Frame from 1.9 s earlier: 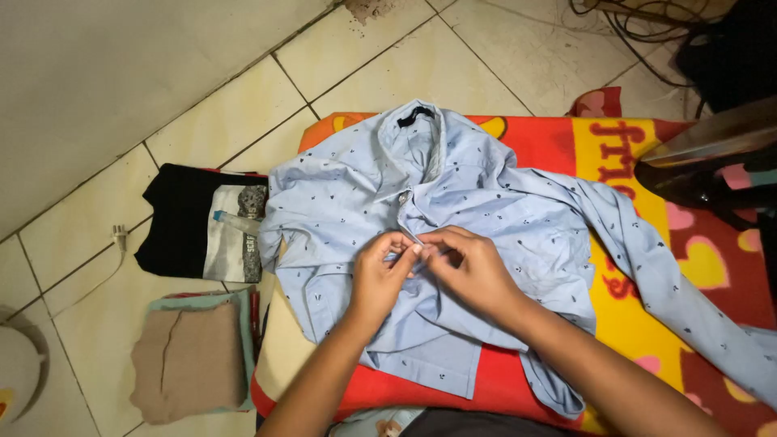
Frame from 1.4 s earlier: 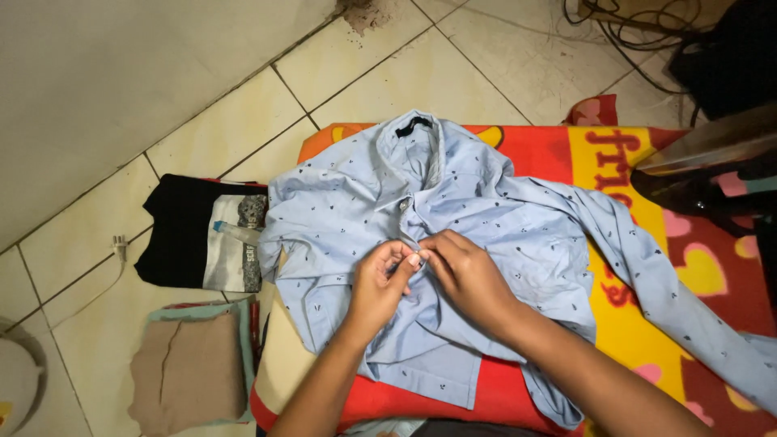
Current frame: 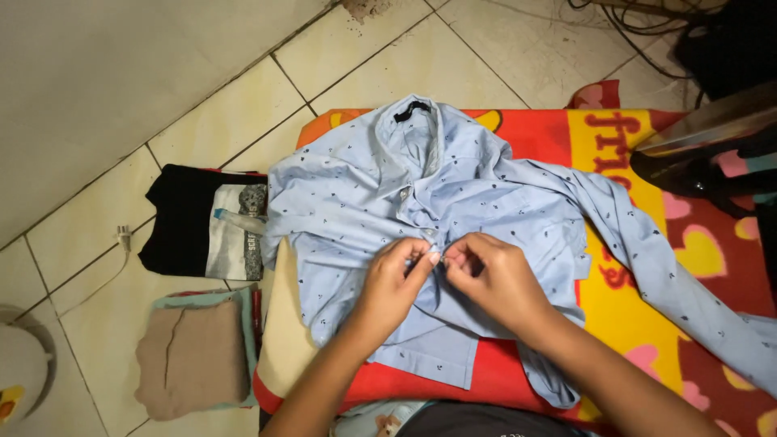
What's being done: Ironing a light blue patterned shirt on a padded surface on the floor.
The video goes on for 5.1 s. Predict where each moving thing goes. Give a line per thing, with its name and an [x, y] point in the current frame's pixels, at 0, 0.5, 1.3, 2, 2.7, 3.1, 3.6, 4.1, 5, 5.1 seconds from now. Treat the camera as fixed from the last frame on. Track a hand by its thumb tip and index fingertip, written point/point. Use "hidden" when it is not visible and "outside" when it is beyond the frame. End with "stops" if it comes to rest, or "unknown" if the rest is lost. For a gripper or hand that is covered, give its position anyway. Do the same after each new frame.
left hand: [434, 256]/[428, 255] [429, 251]/[429, 255] [437, 272]/[427, 276] [430, 264]/[438, 260] [436, 266]/[438, 262] [436, 267]/[439, 260] [433, 269]/[435, 264] [430, 269]/[433, 267] [425, 266]/[430, 266] [423, 264]/[428, 266]
right hand: [451, 269]/[454, 259] [452, 260]/[451, 251] [455, 270]/[452, 260] [452, 263]/[448, 258] [454, 270]/[445, 258] [452, 270]/[446, 263] [446, 271]/[447, 265] [444, 274]/[438, 248] [447, 282]/[447, 273] [448, 286]/[447, 277]

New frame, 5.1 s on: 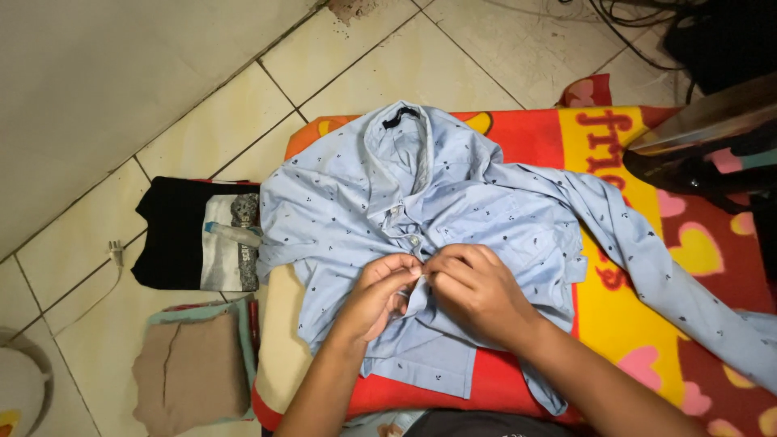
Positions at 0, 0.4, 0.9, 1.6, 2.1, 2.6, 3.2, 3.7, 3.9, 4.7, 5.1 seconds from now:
light blue patterned shirt: [427, 245] [427, 248] [427, 247] [430, 206] [426, 228] [424, 232] [427, 239] stops
left hand: [415, 271]/[420, 272] [415, 270]/[419, 273] [414, 268]/[411, 262] [321, 122]/[308, 95] [381, 244]/[374, 227] [396, 268]/[389, 254] [422, 273]/[413, 269] [431, 269]/[429, 259] [432, 266]/[430, 257] [441, 272]/[436, 254] [435, 272]/[432, 258]
right hand: [438, 292]/[437, 283] [441, 296]/[439, 282] [456, 258]/[463, 244] [502, 93]/[489, 77] unknown

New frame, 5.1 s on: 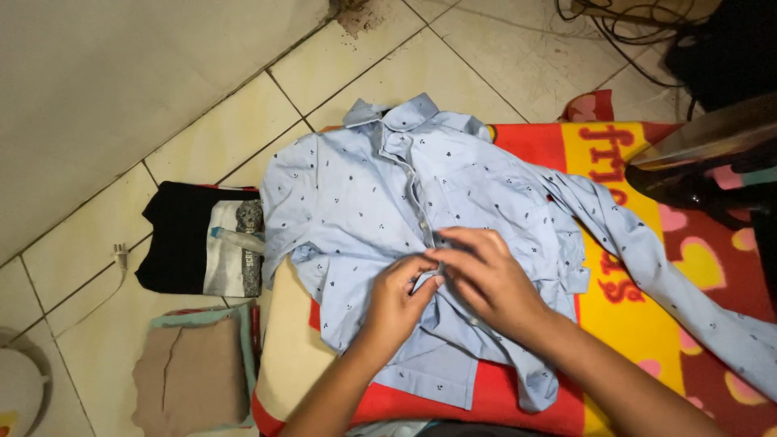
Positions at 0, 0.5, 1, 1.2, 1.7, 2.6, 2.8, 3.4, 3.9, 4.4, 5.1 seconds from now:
light blue patterned shirt: [435, 243] [437, 245] [436, 244] [433, 244] [431, 248] [427, 226] [431, 225] [431, 221] [432, 216] stops
left hand: [439, 279]/[436, 266] [431, 273]/[429, 268] [428, 274]/[429, 268] [428, 276]/[424, 265] [343, 191]/[321, 168] [415, 263]/[403, 241] [427, 251]/[420, 247] [428, 255]/[420, 252] [428, 259]/[422, 253] [426, 257]/[427, 247] [431, 259]/[430, 243]
right hand: [451, 271]/[440, 251] [444, 280]/[443, 267] [447, 280]/[447, 269] [447, 275]/[450, 263] [461, 178]/[471, 145] [440, 262]/[444, 245] [440, 255]/[447, 246] [449, 253]/[442, 247] [444, 252]/[440, 249] [442, 255]/[437, 253] [444, 251]/[445, 248]

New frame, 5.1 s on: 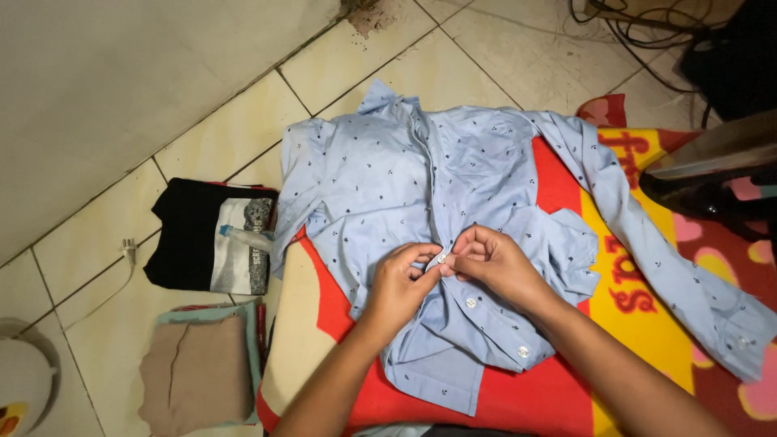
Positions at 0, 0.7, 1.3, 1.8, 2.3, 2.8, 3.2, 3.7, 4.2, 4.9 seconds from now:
left hand: [441, 266]/[440, 251] [438, 262]/[441, 251] [428, 263]/[434, 253] [429, 258]/[434, 249] [408, 313]/[409, 302] [431, 335]/[415, 332] [466, 290]/[461, 286] [457, 278]/[454, 271] [454, 270]/[452, 265] [456, 276]/[453, 267]
right hand: [454, 259]/[454, 255] [447, 264]/[456, 253] [446, 265]/[449, 254] [446, 266]/[450, 257] [471, 320]/[473, 306] [472, 329]/[477, 318] [471, 295]/[473, 284] [470, 277]/[466, 273] stops

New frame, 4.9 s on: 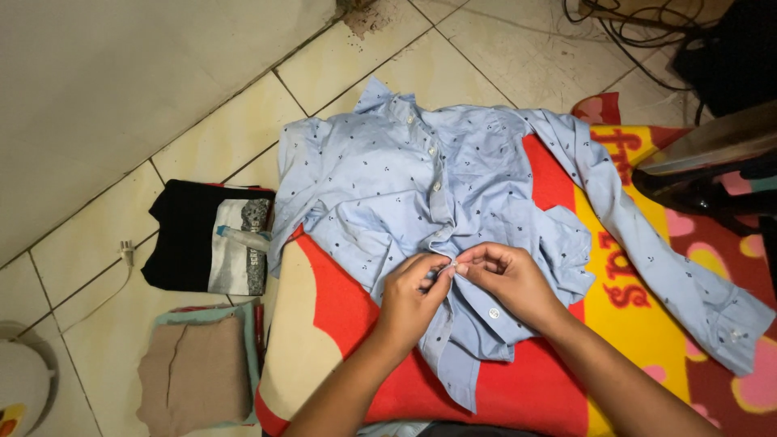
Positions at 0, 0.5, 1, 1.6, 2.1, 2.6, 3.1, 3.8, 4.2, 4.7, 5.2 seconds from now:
light blue patterned shirt: [441, 214] [443, 215] [444, 214] [446, 218] [446, 221] [448, 223] [446, 214] [457, 210] [444, 197] [446, 204] [448, 207]
left hand: [451, 269]/[448, 260] [456, 283]/[459, 271] [444, 278]/[450, 270] [449, 292]/[458, 282] [442, 278]/[451, 268] [438, 274]/[447, 264] [408, 303]/[401, 281] [458, 294]/[454, 286] [451, 215]/[444, 211] [461, 296]/[454, 292] [476, 303]/[470, 295]
right hand: [463, 270]/[458, 265] [465, 276]/[465, 269] [462, 277]/[455, 249] [460, 294]/[464, 279] [460, 287]/[469, 276] [455, 288]/[469, 282] [476, 242]/[492, 233] [492, 323]/[493, 306] [465, 218]/[473, 209] [477, 294]/[485, 281] [492, 305]/[489, 290]

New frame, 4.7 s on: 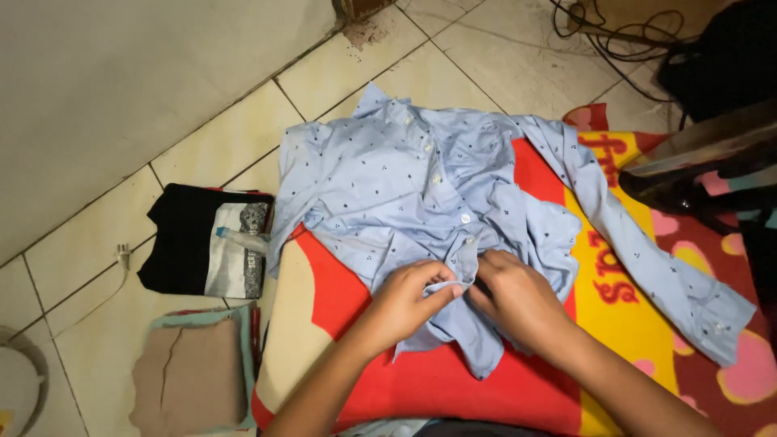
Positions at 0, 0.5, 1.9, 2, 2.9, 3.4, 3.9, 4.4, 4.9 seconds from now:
light blue patterned shirt: [443, 204] [445, 207] [444, 208] [445, 208] [456, 229] [454, 223] [452, 223] [405, 198] [325, 248]
left hand: [458, 292]/[451, 288] [472, 300]/[466, 292] [467, 298]/[464, 285] [464, 297]/[464, 286] [433, 305]/[444, 311] [331, 109]/[323, 108] [329, 119]/[319, 116] [158, 48]/[147, 35] outside
right hand: [473, 292]/[481, 279] [488, 301]/[485, 287] [479, 294]/[476, 285] [476, 294]/[478, 281] [489, 336]/[487, 336] [483, 189]/[490, 167] [474, 109]/[484, 93] [470, 35]/[467, 23] [326, 160]/[313, 124]

